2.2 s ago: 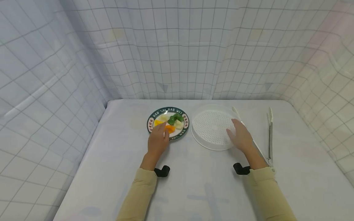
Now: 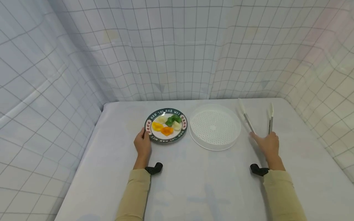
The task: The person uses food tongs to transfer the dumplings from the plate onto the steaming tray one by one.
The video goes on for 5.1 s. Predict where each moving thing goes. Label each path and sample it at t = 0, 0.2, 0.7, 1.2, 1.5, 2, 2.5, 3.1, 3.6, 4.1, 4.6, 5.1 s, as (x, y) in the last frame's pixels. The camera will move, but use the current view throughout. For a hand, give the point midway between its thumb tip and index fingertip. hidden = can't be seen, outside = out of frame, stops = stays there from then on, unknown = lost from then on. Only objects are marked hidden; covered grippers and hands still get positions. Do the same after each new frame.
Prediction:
metal food tongs with white tips: (260, 124) (255, 118) (213, 125) (197, 129) (194, 129) (193, 128) (194, 129) (195, 127) (206, 121) (228, 122) (237, 126) (241, 126)
orange dumpling: (167, 131) (167, 131) (167, 131) (167, 131) (167, 131) (167, 129) (167, 129) (168, 125) (182, 114) (207, 110) (217, 114) (221, 116)
right hand: (253, 134) (249, 131) (219, 134) (203, 134) (200, 134) (197, 133) (198, 134) (201, 133) (214, 129) (235, 135) (242, 139) (246, 138)

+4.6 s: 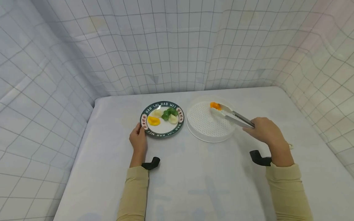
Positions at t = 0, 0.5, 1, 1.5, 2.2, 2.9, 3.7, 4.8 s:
metal food tongs with white tips: (237, 118) (240, 119) (239, 119) (240, 119) (219, 113) (194, 123) (192, 124) (196, 120)
right hand: (241, 131) (245, 130) (245, 130) (245, 129) (227, 125) (201, 132) (198, 133) (203, 130)

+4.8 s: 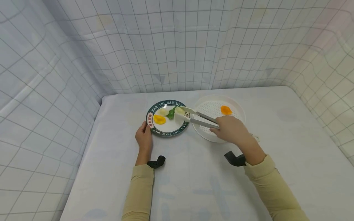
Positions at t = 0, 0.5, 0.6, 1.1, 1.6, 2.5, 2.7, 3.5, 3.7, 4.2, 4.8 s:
metal food tongs with white tips: (201, 119) (224, 112) (228, 113) (234, 119) (234, 120) (232, 120) (230, 114) (198, 114) stops
white dumpling: (180, 111) (202, 99) (206, 100) (214, 107) stops
right hand: (209, 130) (232, 126) (236, 127) (241, 132) (241, 133) (240, 133) (238, 128) (206, 123) (204, 123) stops

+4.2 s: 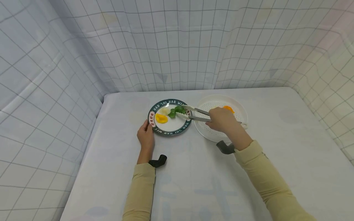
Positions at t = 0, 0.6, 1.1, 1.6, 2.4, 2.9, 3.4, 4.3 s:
metal food tongs with white tips: (199, 115) (198, 115) (202, 110) (223, 110) (226, 123) (224, 125) (223, 126) (218, 127)
green dumpling: (180, 110) (180, 110) (183, 102) (204, 96) (207, 109) (207, 110) stops
right hand: (204, 123) (204, 124) (211, 120) (232, 125) (233, 138) (231, 139) (228, 138) (221, 145)

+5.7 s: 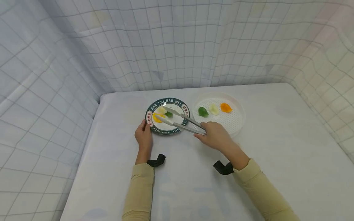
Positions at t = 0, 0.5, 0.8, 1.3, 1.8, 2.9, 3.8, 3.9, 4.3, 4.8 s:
metal food tongs with white tips: (183, 122) (178, 123) (179, 122) (178, 120) (179, 120) (201, 117) (244, 126) (245, 126) (253, 129) (252, 126)
yellow dumpling: (158, 118) (158, 118) (159, 116) (158, 117) (158, 117) (182, 102) (226, 105) (227, 106) (234, 109) (234, 111)
right hand: (193, 134) (188, 130) (189, 128) (188, 126) (188, 128) (211, 134) (249, 140) (250, 140) (260, 148) (260, 144)

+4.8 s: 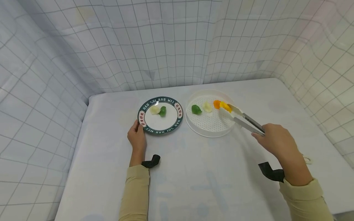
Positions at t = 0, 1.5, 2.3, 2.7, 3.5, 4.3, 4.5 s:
metal food tongs with white tips: (244, 121) (243, 119) (216, 109) (194, 118) (180, 121) stops
yellow dumpling: (226, 107) (226, 114) stops
right hand: (252, 138) (246, 126) (223, 125) (201, 132) (188, 133) stops

